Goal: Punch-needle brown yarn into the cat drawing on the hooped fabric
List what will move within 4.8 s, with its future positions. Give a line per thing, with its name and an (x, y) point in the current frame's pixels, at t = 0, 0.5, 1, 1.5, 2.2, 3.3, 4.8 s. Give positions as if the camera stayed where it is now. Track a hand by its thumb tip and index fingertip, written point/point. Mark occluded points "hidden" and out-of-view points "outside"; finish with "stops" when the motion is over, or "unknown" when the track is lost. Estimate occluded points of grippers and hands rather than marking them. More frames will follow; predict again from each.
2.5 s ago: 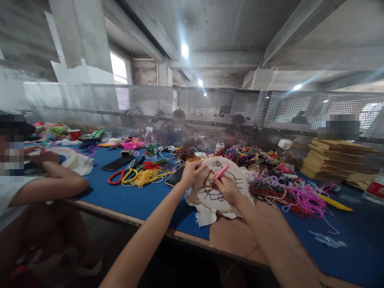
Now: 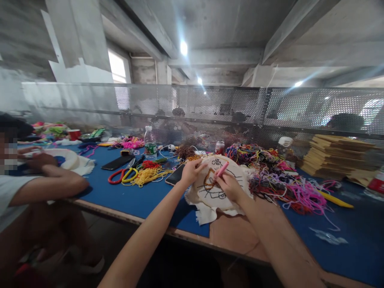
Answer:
pink punch needle: (221, 170) (220, 172) (222, 178) (222, 183) (219, 174) (225, 171) (224, 170)
left hand: (207, 164)/(204, 168) (207, 165)/(206, 166) (206, 163)/(205, 163) (203, 160)/(202, 160) (207, 168)/(203, 161) stops
right hand: (215, 176)/(214, 179) (215, 177)/(214, 180) (215, 185)/(215, 183) (217, 182)/(216, 183) (215, 178)/(213, 178) (220, 174)/(218, 174) (219, 173)/(217, 173)

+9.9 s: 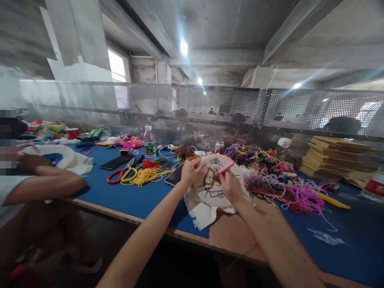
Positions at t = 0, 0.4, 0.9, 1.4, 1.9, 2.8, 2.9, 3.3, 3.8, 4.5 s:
pink punch needle: (226, 168) (226, 169) (217, 171) (221, 172) (223, 169) (216, 173) (221, 171) (224, 169) (225, 169) (218, 174)
right hand: (220, 173)/(220, 171) (220, 173)/(220, 170) (215, 175)/(214, 175) (216, 175)/(215, 174) (218, 174)/(217, 172) (214, 176)/(213, 176) (216, 175)/(214, 174) (218, 174)/(216, 172) (219, 173)/(217, 172) (213, 176)/(212, 176)

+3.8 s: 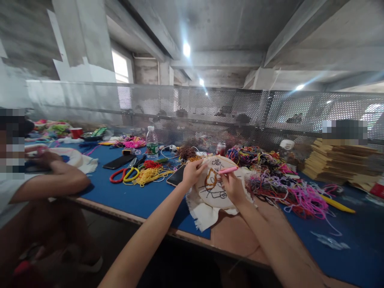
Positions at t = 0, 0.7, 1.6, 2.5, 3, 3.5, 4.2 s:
pink punch needle: (227, 170) (220, 175) (227, 170) (219, 176) (229, 170) (228, 170) (225, 172)

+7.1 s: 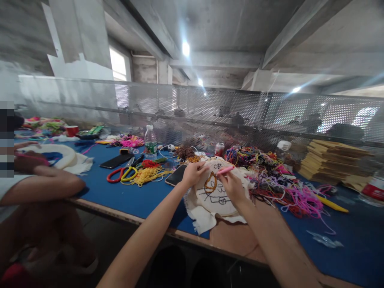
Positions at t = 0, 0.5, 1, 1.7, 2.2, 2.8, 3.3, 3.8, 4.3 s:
pink punch needle: (225, 171) (223, 172) (225, 172) (227, 171) (227, 171) (226, 171) (218, 175) (227, 170) (227, 171)

